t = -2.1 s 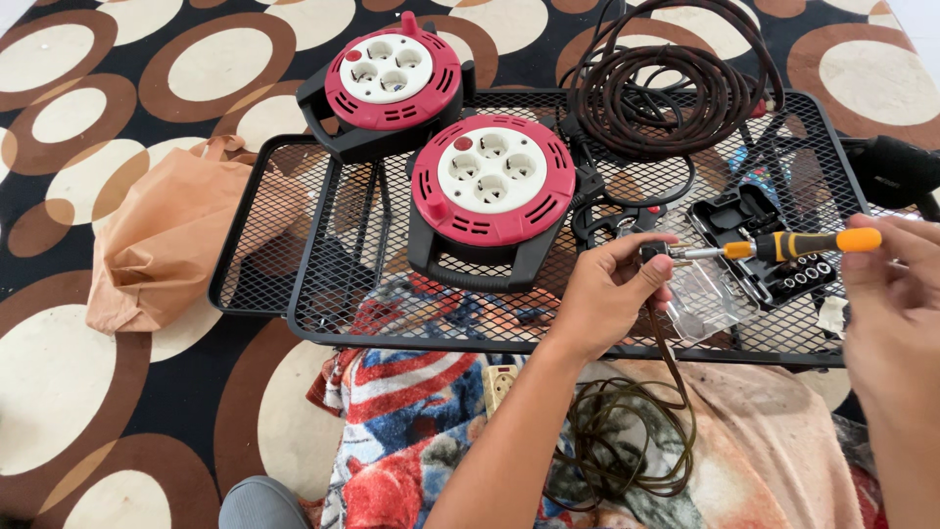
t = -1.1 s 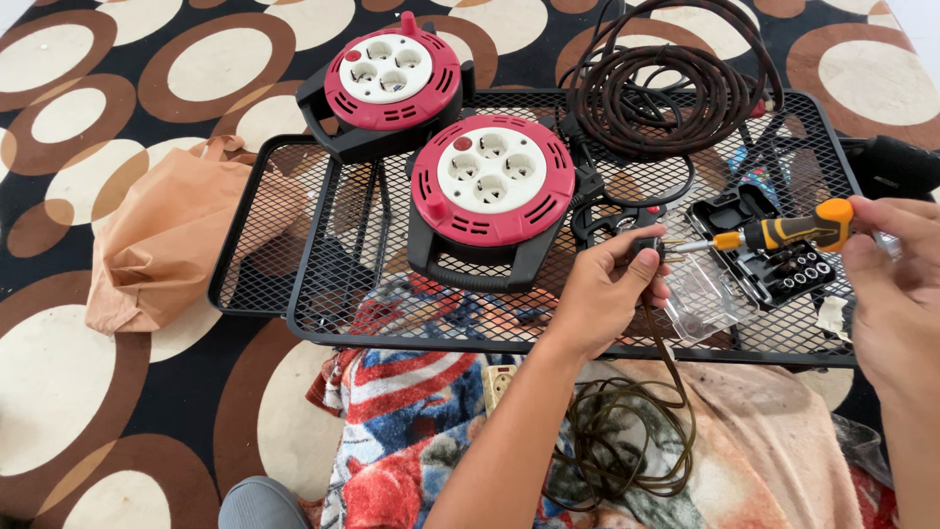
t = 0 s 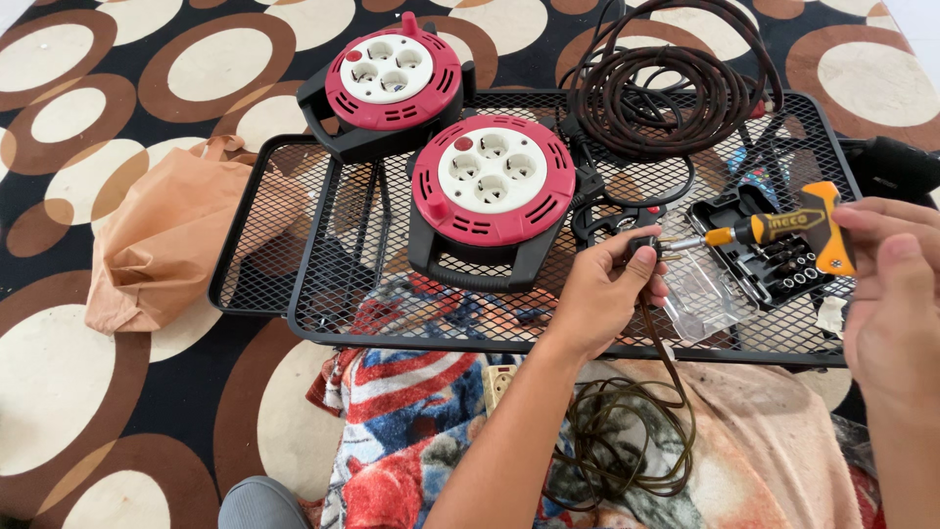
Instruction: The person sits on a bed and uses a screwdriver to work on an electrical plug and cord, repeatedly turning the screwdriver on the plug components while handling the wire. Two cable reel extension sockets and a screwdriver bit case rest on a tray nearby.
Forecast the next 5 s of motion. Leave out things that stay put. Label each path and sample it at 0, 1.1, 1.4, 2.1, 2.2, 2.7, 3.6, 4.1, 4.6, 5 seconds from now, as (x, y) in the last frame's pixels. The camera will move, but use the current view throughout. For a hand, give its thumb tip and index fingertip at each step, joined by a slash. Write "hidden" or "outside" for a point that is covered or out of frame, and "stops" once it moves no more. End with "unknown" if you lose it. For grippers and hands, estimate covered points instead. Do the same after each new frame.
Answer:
orange and black T-handle screwdriver: (756, 229) (761, 235) (761, 233) (763, 235) (762, 239) (800, 267) (803, 290) (823, 289) (805, 285) (803, 283)
black electrical plug with brown cord: (643, 250) (643, 250) (647, 252) (648, 251) (647, 250) (679, 244) (675, 229) (666, 224) (677, 248) (678, 250)
left hand: (652, 251)/(665, 231) (651, 249)/(665, 232) (653, 250)/(667, 233) (653, 251)/(668, 234) (652, 250)/(666, 231) (709, 255)/(682, 223) (665, 263)/(700, 228) (678, 222)/(681, 196) (679, 248)/(694, 229) (681, 252)/(697, 238)
right hand: (869, 236)/(848, 226) (857, 233)/(840, 228) (847, 238)/(865, 200) (840, 235)/(844, 208) (839, 232)/(836, 214) (854, 276)/(871, 277) (854, 309)/(868, 310) (886, 299)/(890, 276) (864, 307)/(882, 286) (862, 304)/(879, 280)

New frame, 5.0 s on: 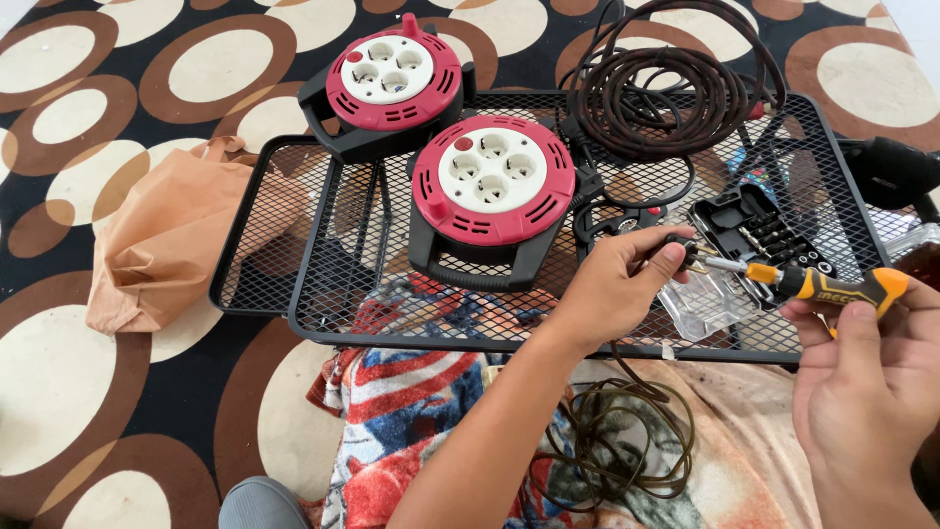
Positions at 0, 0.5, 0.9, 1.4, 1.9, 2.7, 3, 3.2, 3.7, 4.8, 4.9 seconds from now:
orange and black T-handle screwdriver: (802, 282) (801, 282) (760, 276) (776, 281) (777, 273) (766, 275) (766, 274) (762, 272) (753, 268) stops
black electrical plug with brown cord: (677, 250) (676, 253) (647, 248) (655, 260) (657, 259) (648, 260) (646, 261) stops
left hand: (680, 251)/(696, 238) (681, 254)/(695, 241) (657, 251)/(666, 240) (672, 262)/(673, 253) (672, 259)/(674, 246) (663, 259)/(667, 252) (664, 260)/(667, 254) (660, 260)/(664, 251) (652, 256)/(659, 248) stops
right hand: (860, 303)/(878, 279) (858, 303)/(881, 278) (816, 303)/(839, 267) (847, 303)/(864, 284) (889, 300)/(867, 282) (854, 294)/(842, 271) (838, 290)/(861, 262) (831, 287)/(844, 267) (828, 298)/(851, 276) (819, 293)/(833, 271) (834, 295)/(829, 278)

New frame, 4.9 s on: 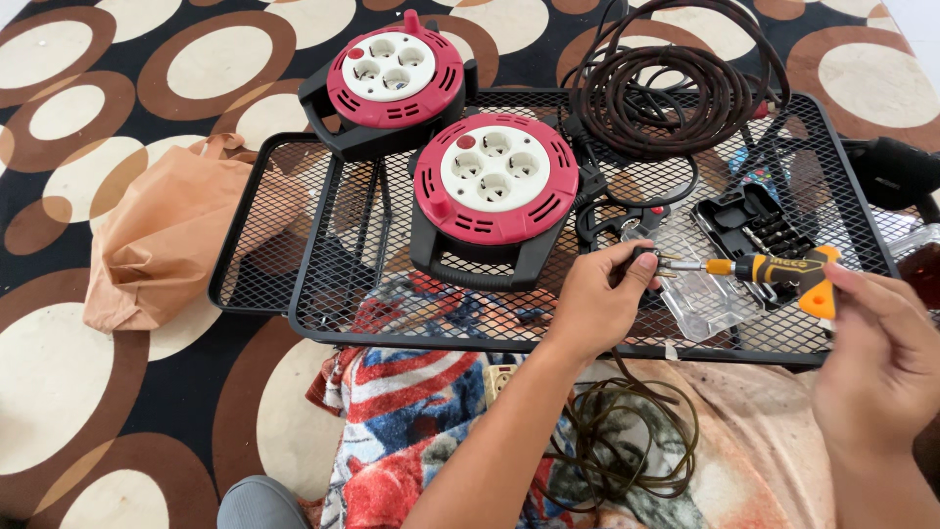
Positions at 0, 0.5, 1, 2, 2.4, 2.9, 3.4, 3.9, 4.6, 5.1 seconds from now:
orange and black T-handle screwdriver: (755, 269) (758, 274) (760, 275) (762, 269) (754, 272) (757, 275) (756, 269) (794, 282) (792, 311) (818, 307)
black electrical plug with brown cord: (640, 260) (644, 263) (644, 263) (645, 262) (641, 260) (642, 260) (642, 260) (678, 241) (683, 237) (690, 236)
left hand: (655, 258)/(659, 250) (660, 259)/(664, 251) (659, 259)/(665, 251) (659, 256)/(667, 251) (653, 258)/(661, 255) (655, 257)/(662, 251) (654, 257)/(661, 251) (705, 245)/(695, 222) (694, 250)/(705, 213) (701, 237)/(696, 223)
right hand: (837, 296)/(832, 279) (827, 286)/(839, 265) (820, 288)/(845, 266) (838, 296)/(838, 279) (828, 294)/(845, 279) (836, 296)/(843, 287) (835, 294)/(832, 283) (826, 301)/(856, 293) (830, 331)/(858, 323) (860, 330)/(874, 315)

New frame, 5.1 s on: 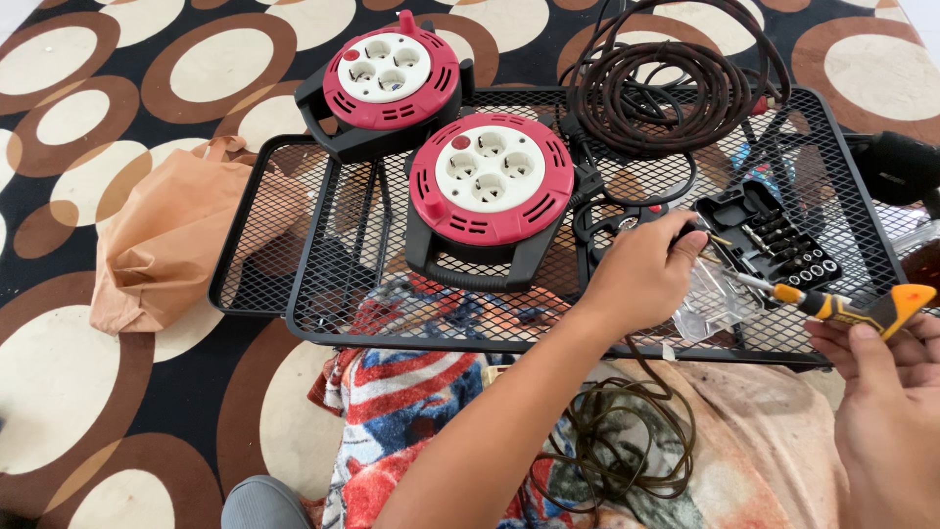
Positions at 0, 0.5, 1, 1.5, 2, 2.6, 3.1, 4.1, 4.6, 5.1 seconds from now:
orange and black T-handle screwdriver: (822, 304) (820, 299) (806, 299) (790, 292) (798, 284) (800, 282) (791, 275) (802, 282) (798, 272) (774, 275)
black electrical plug with brown cord: (690, 234) (686, 249) (682, 247) (672, 247) (672, 249) (674, 256) (665, 252) (671, 263) (670, 251) (650, 257)
left hand: (701, 235)/(696, 220) (705, 246)/(707, 240) (710, 251)/(705, 237) (697, 248)/(692, 235) (693, 250)/(686, 234) (696, 255)/(692, 241) (687, 249)/(688, 239) (691, 257)/(698, 261) (686, 253)/(689, 236) (672, 251)/(676, 245)
right hand: (865, 327)/(880, 312) (865, 328)/(885, 303) (842, 326)/(875, 312) (870, 328)/(870, 317) (869, 322)/(878, 303) (864, 314)/(887, 294) (887, 314)/(893, 292) (879, 310)/(896, 286) (910, 306)/(895, 283) (843, 307)/(867, 277)

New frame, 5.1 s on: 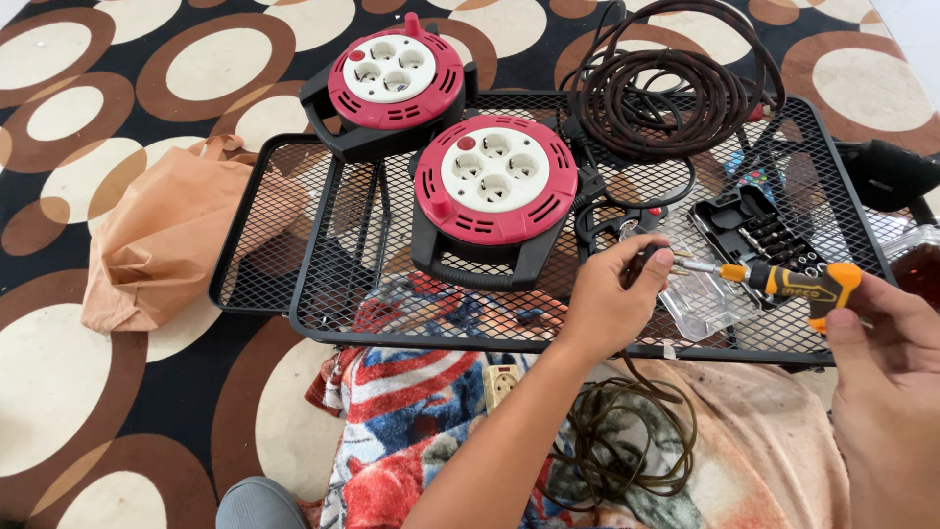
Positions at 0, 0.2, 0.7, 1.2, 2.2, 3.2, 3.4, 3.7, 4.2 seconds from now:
orange and black T-handle screwdriver: (768, 279) (768, 284) (762, 284) (767, 292) (766, 293) (757, 297) stops
black electrical plug with brown cord: (648, 260) (648, 262) (644, 262) (647, 266) (648, 265) (651, 279) (646, 278) (644, 273) (642, 263)
left hand: (669, 254)/(672, 249) (672, 258)/(673, 257) (667, 256)/(669, 247) (675, 265)/(672, 255) (670, 265)/(674, 258) (698, 285)/(686, 285) (686, 279)/(679, 280) (650, 262)/(675, 263) (660, 261)/(657, 249)
right hand: (835, 310)/(858, 281) (836, 311)/(854, 294) (846, 317)/(841, 290) (827, 310)/(884, 261) (817, 309)/(852, 271) (810, 303)/(842, 270) (804, 302)/(833, 272) (797, 303)/(825, 272) (805, 304)/(832, 268)

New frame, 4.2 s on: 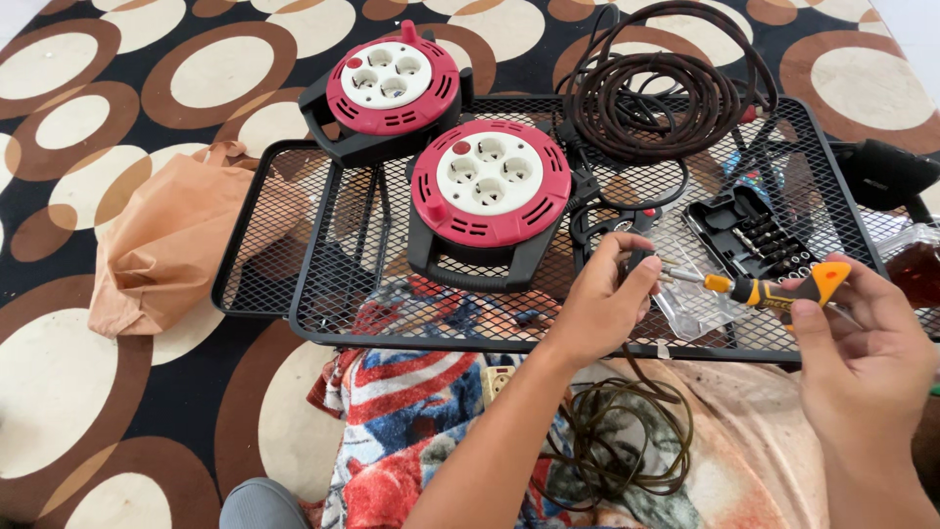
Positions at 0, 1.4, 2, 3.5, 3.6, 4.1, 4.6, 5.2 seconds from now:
orange and black T-handle screwdriver: (750, 291) (748, 294) (761, 288) (791, 279) (790, 278) (778, 269) (770, 265) (779, 267)
black electrical plug with brown cord: (639, 264) (638, 259) (645, 265) (663, 258) (660, 259) (646, 255) stops
left hand: (657, 262)/(654, 250) (659, 256)/(663, 261) (664, 258)/(666, 264) (691, 249)/(682, 258) (688, 249)/(684, 262) (666, 241)/(677, 266) (658, 234)/(669, 265) (663, 241)/(676, 255)
right hand: (802, 303)/(828, 268) (838, 308)/(837, 292) (833, 301)/(860, 279) (897, 300)/(890, 280) (883, 302)/(882, 286) (866, 308)/(869, 297) (856, 296)/(866, 269) (858, 290)/(873, 267)

